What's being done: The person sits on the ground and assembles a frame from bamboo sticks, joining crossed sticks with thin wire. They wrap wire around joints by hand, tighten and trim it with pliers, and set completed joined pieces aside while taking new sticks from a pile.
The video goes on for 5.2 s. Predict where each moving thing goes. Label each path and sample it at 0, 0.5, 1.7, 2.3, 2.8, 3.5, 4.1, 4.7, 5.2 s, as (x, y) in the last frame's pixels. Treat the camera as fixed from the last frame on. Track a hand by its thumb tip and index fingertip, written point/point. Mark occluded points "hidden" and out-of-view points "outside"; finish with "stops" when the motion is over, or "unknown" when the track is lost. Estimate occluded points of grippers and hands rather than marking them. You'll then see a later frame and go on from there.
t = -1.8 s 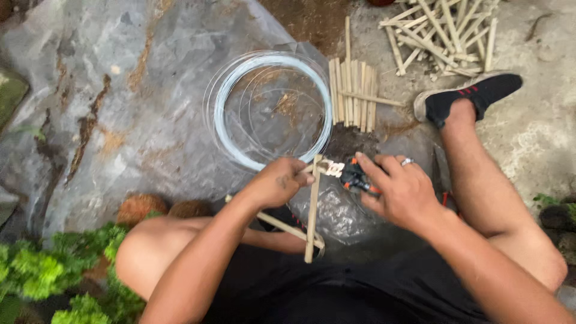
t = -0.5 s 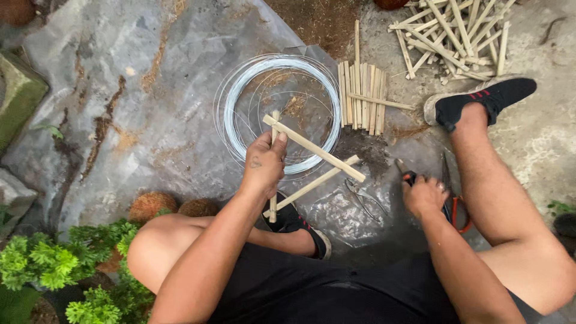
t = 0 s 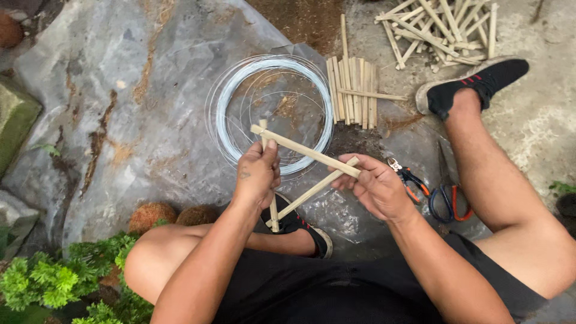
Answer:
triangular bamboo stick frame: (299, 171) (297, 150) (277, 179) (273, 177) (279, 175) (269, 173) (144, 152) (172, 141) (237, 144)
left hand: (273, 141)/(277, 151) (305, 159)/(291, 145) (320, 163)/(328, 174) (315, 161)/(322, 173) (321, 162)/(322, 185) (313, 163)/(313, 182) (145, 106)/(172, 110) (189, 116)/(210, 122) (269, 121)/(281, 125)
right hand: (364, 171)/(341, 158) (353, 156)/(337, 149) (337, 159)/(322, 156) (335, 156)/(318, 153) (340, 159)/(326, 158) (341, 162)/(327, 160) (315, 129)/(317, 120) (279, 100)/(273, 90) (308, 113)/(304, 119)

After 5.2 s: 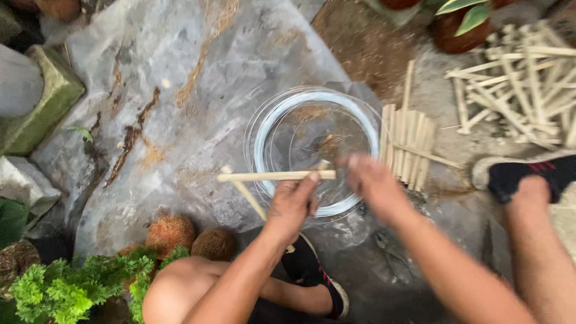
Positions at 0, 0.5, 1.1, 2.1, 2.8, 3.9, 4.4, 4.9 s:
triangular bamboo stick frame: (275, 189) (283, 177) (278, 196) (279, 182) (342, 238) (310, 220) stops
short piece of thin wire: hidden hidden hidden hidden (361, 210) (358, 226) (374, 225) (365, 223)
left hand: (314, 174)/(324, 177) (332, 167)/(338, 169) (337, 187)/(341, 174) (335, 172)/(341, 164) (400, 275)/(396, 264) (362, 217)/(362, 237) (359, 212)/(356, 233) (365, 221)/(366, 223)
right hand: (352, 165)/(345, 167) (370, 205)/(379, 178) (354, 203)/(356, 188) (331, 200)/(332, 201) (368, 197)/(355, 190) (362, 248)/(364, 238) (388, 231)/(383, 237) (368, 225)/(366, 245)

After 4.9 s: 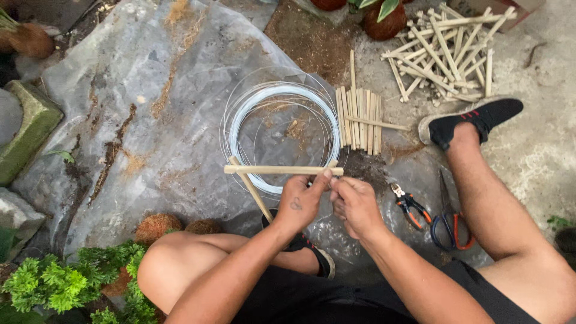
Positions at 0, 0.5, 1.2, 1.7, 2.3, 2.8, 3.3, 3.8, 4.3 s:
triangular bamboo stick frame: (281, 182) (276, 185) (287, 190) (276, 185) (271, 175) (277, 188) (287, 197) (263, 181) (271, 187)
short piece of thin wire: (331, 177) (326, 184) (333, 193) (327, 183) (321, 169) (316, 178) (329, 213) (315, 176) (309, 157)
left hand: (328, 171)/(332, 178) (325, 177)/(330, 188) (323, 187)/(326, 203) (326, 192)/(319, 201) (316, 163)/(317, 183) (310, 165)/(315, 185) (328, 219)/(329, 228) (316, 177)/(306, 184) (303, 154)/(313, 162)
right hand: (334, 181)/(336, 198) (329, 191)/(324, 208) (342, 199)/(342, 201) (334, 176)/(334, 174) (328, 178)/(328, 179) (324, 191)/(322, 188) (338, 216)/(334, 215) (321, 178)/(323, 177) (309, 164)/(313, 167)

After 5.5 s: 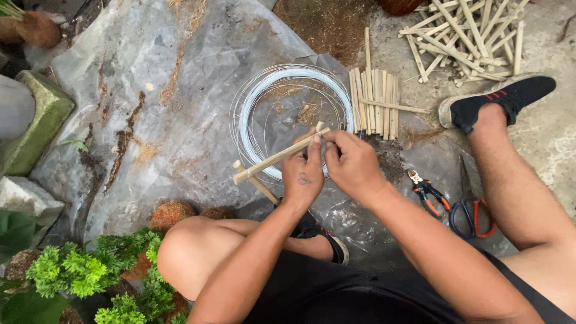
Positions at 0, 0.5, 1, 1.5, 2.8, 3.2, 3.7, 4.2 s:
triangular bamboo stick frame: (281, 167) (295, 167) (296, 172) (293, 174) (262, 164) (276, 170) (287, 173) (290, 173)
orange and black wire cutters: (428, 192) (428, 192) (428, 192) (428, 192) (424, 191) (413, 182) (339, 176) (341, 173)
short piece of thin wire: (321, 135) (324, 136) (329, 142) (339, 141) (319, 131) (318, 128) (326, 133) (331, 134)
left hand: (316, 139)/(314, 131) (321, 144)/(318, 131) (323, 148)/(321, 132) (331, 148)/(331, 132) (305, 135)/(307, 127) (313, 137)/(311, 121) (321, 142)/(316, 124) (324, 145)/(321, 127)
right hand: (328, 143)/(326, 136) (326, 137)/(328, 147) (331, 140)/(327, 148) (346, 141)/(345, 143) (408, 192)/(433, 174) (406, 171)/(401, 167) (337, 198)/(331, 186) (338, 192)/(336, 184)

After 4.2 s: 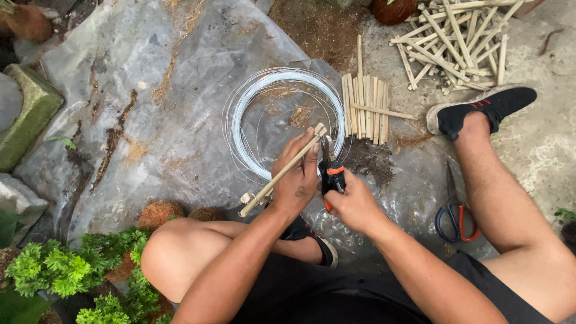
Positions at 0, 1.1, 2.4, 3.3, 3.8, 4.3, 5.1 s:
triangular bamboo stick frame: (281, 174) (263, 168) (268, 160) (273, 163) (271, 165) (261, 164) (266, 160)
orange and black wire cutters: (331, 175) (354, 171) (418, 185) stops
grey metal pliers: hidden hidden (348, 175) (335, 165) (333, 166) (334, 167) (343, 176)
short piece of thin wire: (321, 136) (306, 133) (318, 132) (318, 139) (317, 140) (315, 144) (318, 138)
left hand: (315, 146)/(312, 129) (302, 140)/(299, 128) (313, 140)/(311, 127) (314, 145)/(312, 131) (314, 147)/(313, 133) (312, 147)/(307, 138) (314, 142)/(310, 136)
right hand: (328, 194)/(326, 186) (348, 183)/(345, 166) (346, 193)/(339, 190) (341, 185)/(340, 151) (342, 186)/(339, 153) (346, 189)/(346, 178) (341, 191)/(328, 184)

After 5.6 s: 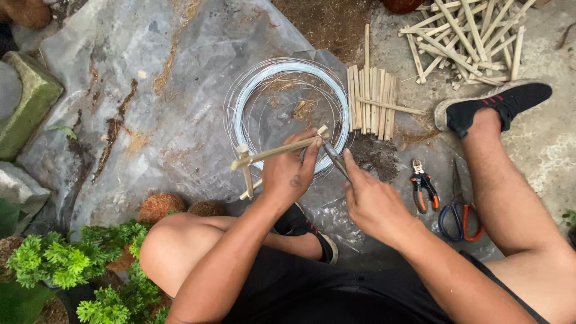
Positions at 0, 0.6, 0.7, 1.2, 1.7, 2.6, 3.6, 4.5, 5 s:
triangular bamboo stick frame: (275, 160) (268, 159) (270, 159) (271, 156) (272, 156) (262, 152) (265, 157) (261, 157) (258, 157)
grey metal pliers: (338, 163) (349, 179) (347, 179) (342, 158) (338, 157) (335, 150) (330, 150) stops
short piece of thin wire: (321, 137) (327, 135) (329, 136) (323, 131) (321, 131) (315, 127) (311, 129) stops
left hand: (318, 143)/(314, 132) (321, 143)/(319, 130) (323, 142)/(322, 129) (320, 136)/(317, 124) (318, 135)/(313, 123) (312, 129)/(309, 120) (309, 133)/(304, 122) (306, 132)/(300, 123) (303, 133)/(298, 124)
right hand: (349, 188)/(350, 150) (353, 184)/(336, 184) (351, 188)/(328, 184) (357, 188)/(359, 143) (348, 178)/(347, 153) (349, 176)/(349, 138) (355, 182)/(344, 135) (349, 182)/(344, 138) (339, 173)/(336, 147)

